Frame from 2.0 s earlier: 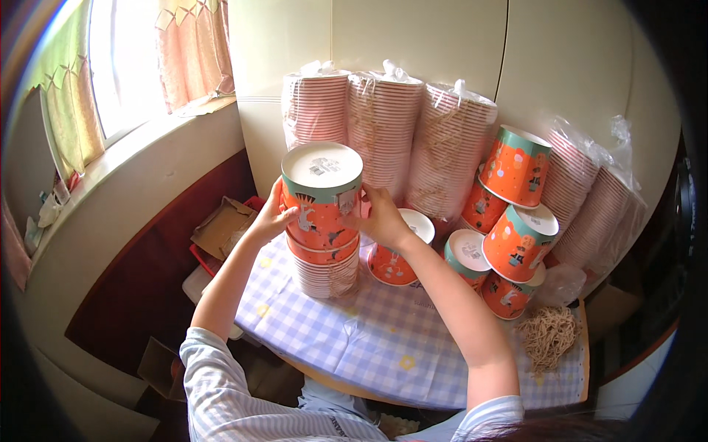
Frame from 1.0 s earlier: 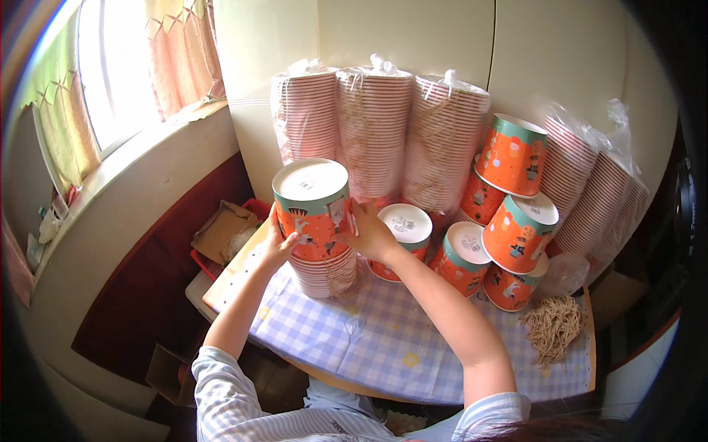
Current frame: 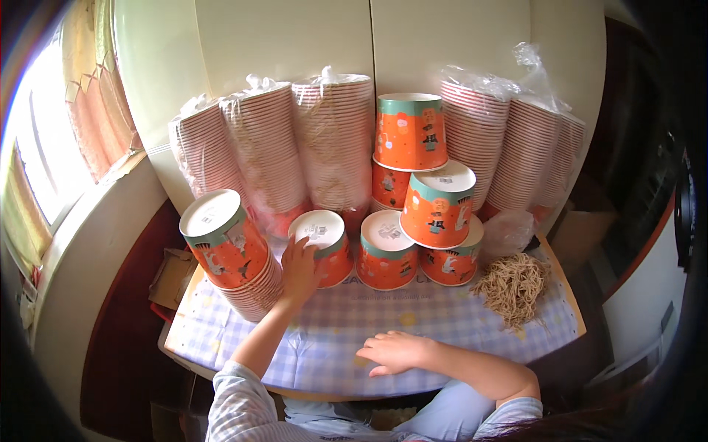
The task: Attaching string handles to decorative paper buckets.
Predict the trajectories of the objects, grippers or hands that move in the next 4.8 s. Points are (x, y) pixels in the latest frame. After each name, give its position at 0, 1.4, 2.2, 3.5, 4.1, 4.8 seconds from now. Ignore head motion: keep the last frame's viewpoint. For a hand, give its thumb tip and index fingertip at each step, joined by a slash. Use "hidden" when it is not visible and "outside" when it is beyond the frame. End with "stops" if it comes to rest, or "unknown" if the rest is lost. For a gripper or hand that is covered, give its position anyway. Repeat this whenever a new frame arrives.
orange paper bucket with teal band: (323, 249) (376, 307) (388, 304) (387, 310) (352, 312) (349, 306)
piece of tan string: hidden hidden hidden hidden (433, 290) (389, 291)
left hand: (321, 261)/(315, 247) (344, 308)/(342, 296) (357, 279)/(356, 271) (355, 285)/(356, 279) (345, 274)/(352, 269) (374, 310)/(376, 301)
right hand: (374, 374)/(367, 355) (410, 299)/(402, 283) (426, 279)/(426, 272) (481, 275)/(487, 275) (443, 270)/(442, 276) (408, 272)/(399, 280)

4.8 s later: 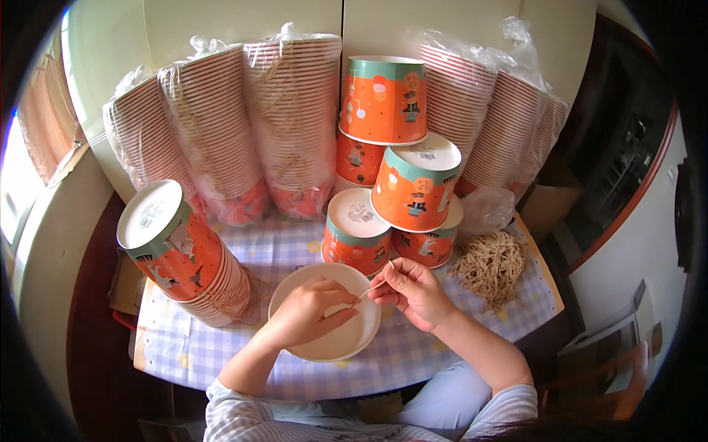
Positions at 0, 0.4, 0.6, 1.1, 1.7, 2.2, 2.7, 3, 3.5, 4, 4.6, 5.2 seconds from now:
orange paper bucket with teal band: (325, 313) (326, 313) (324, 312) (324, 311) (325, 310) (326, 310) (314, 298) (329, 299) (330, 300) (331, 299) (333, 304) (309, 312)
piece of tan string: (370, 291) (363, 296) (357, 304) (373, 292) (379, 287) (380, 288) (376, 282) (375, 276) (377, 276) (379, 275) (378, 285) (355, 327)
left hand: (354, 313)/(355, 302) (347, 309)/(348, 304) (346, 317)/(346, 311) (362, 335)/(354, 316) (363, 356)/(358, 337) (364, 356)/(358, 338) (345, 335)/(342, 327) (319, 318)/(326, 305) (319, 321)/(325, 310) (322, 323)/(329, 310) (329, 337)/(335, 327) (355, 333)/(342, 334)
right hand: (392, 268)/(381, 278) (377, 296)/(389, 267) (356, 322)/(354, 292) (379, 291)/(381, 286) (383, 288)/(382, 286) (379, 291)/(376, 290) (378, 289)/(375, 287) (383, 281)/(384, 279) (384, 280)/(386, 277) (384, 281)/(385, 278) (385, 292)/(377, 283) (369, 326)/(363, 319)

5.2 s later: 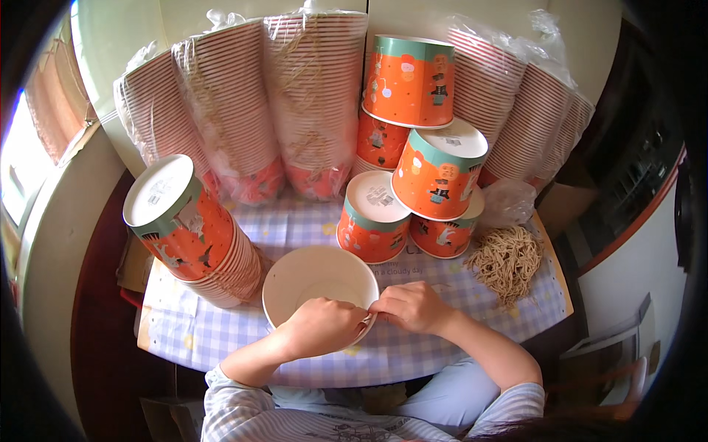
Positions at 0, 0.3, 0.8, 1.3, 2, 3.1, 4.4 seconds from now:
piece of tan string: (368, 315) (371, 311) (370, 312) (383, 307) (379, 302) (360, 307) (365, 308)
left hand: (368, 321)/(354, 322) (366, 319)/(351, 322) (364, 326)/(368, 327) (373, 316)/(379, 310) (370, 324)/(370, 318) (355, 311)/(352, 301) (359, 315)/(355, 304)
right hand: (382, 315)/(377, 307) (379, 315)/(377, 307) (375, 318)/(372, 310) (394, 313)/(389, 302) (392, 308)/(388, 302) (366, 337)/(372, 327) (372, 314)/(375, 298)

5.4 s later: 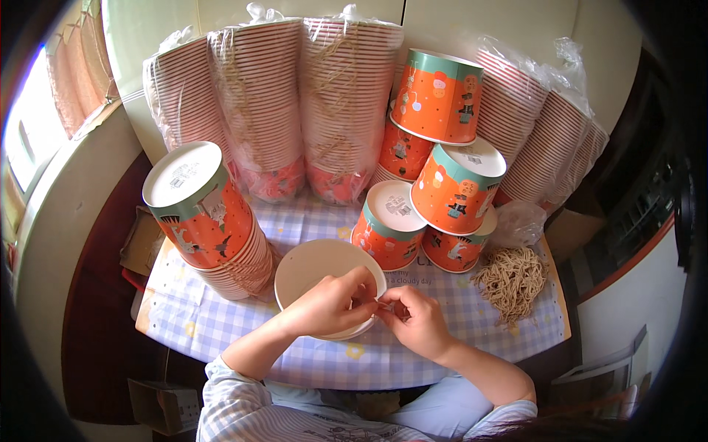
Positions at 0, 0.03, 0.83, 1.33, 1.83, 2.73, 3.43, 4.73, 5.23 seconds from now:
left hand: (375, 309)/(368, 299) (376, 309)/(367, 298) (374, 313)/(368, 309) (372, 313)/(369, 306) (367, 307)/(372, 300) (369, 305)/(369, 297) (377, 311)/(376, 310) (372, 302)/(372, 302) (366, 288)/(361, 285)

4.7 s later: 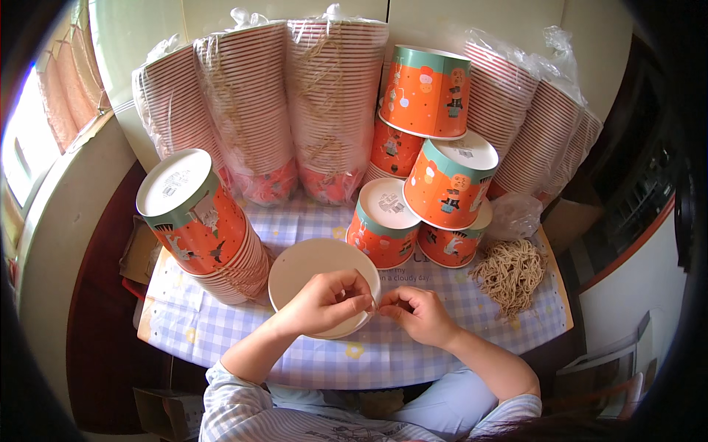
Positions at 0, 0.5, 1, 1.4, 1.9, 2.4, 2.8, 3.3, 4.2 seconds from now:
orange paper bucket with teal band: (324, 287) (324, 287) (324, 287) (330, 289) (328, 250) stops
piece of tan string: (373, 305) (367, 301) (367, 303) (372, 306) (346, 298) (349, 306) (350, 309) (353, 311) (359, 326)
left hand: (367, 301)/(368, 301) (360, 287)/(356, 284) (356, 290)/(350, 286) (347, 340)/(342, 317) (313, 288)/(314, 283) (345, 321)/(349, 316) (355, 337)/(361, 334) (359, 343)/(360, 344) (368, 367)/(368, 367)
right hand: (382, 310)/(380, 304) (384, 315)/(382, 311) (378, 324)/(379, 322) (387, 306)/(386, 307) (367, 317)/(364, 315) (357, 335)/(354, 338) (358, 340)/(357, 341) (358, 340)/(356, 335) (349, 307)/(351, 307)

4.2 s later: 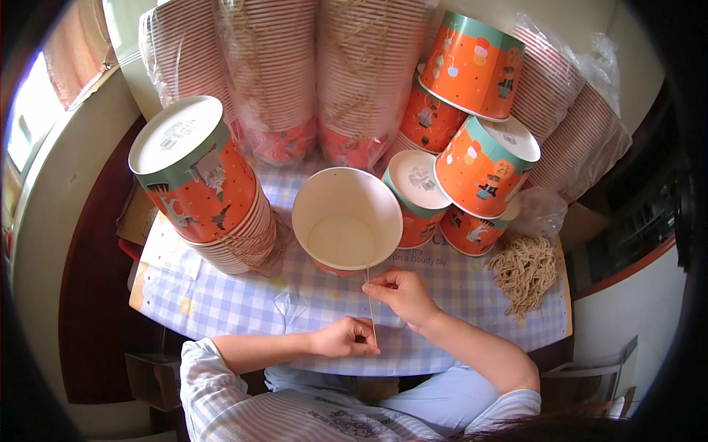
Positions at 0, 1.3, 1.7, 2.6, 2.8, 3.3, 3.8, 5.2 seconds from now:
orange paper bucket with teal band: (347, 221) (346, 223) (339, 226) (386, 254) (393, 257) (396, 259) (404, 260) (405, 326)
piece of tan string: (371, 309) (370, 317) (373, 316) (375, 297) (390, 305) (401, 248) (358, 233) hidden
left hand: (375, 353)/(374, 353) (376, 369)/(378, 368) (377, 371)/(376, 369) (294, 302)/(290, 299) (294, 304)/(292, 301) (323, 227)/(324, 220) (336, 222)/(335, 220) (336, 255)/(336, 246)
right hand: (364, 288)/(365, 288) (361, 277)/(358, 277) (370, 271)/(367, 274) (441, 260)/(437, 262) (451, 264)/(449, 252) (468, 244)/(467, 234) (346, 274)/(357, 250) (433, 299)/(421, 289)

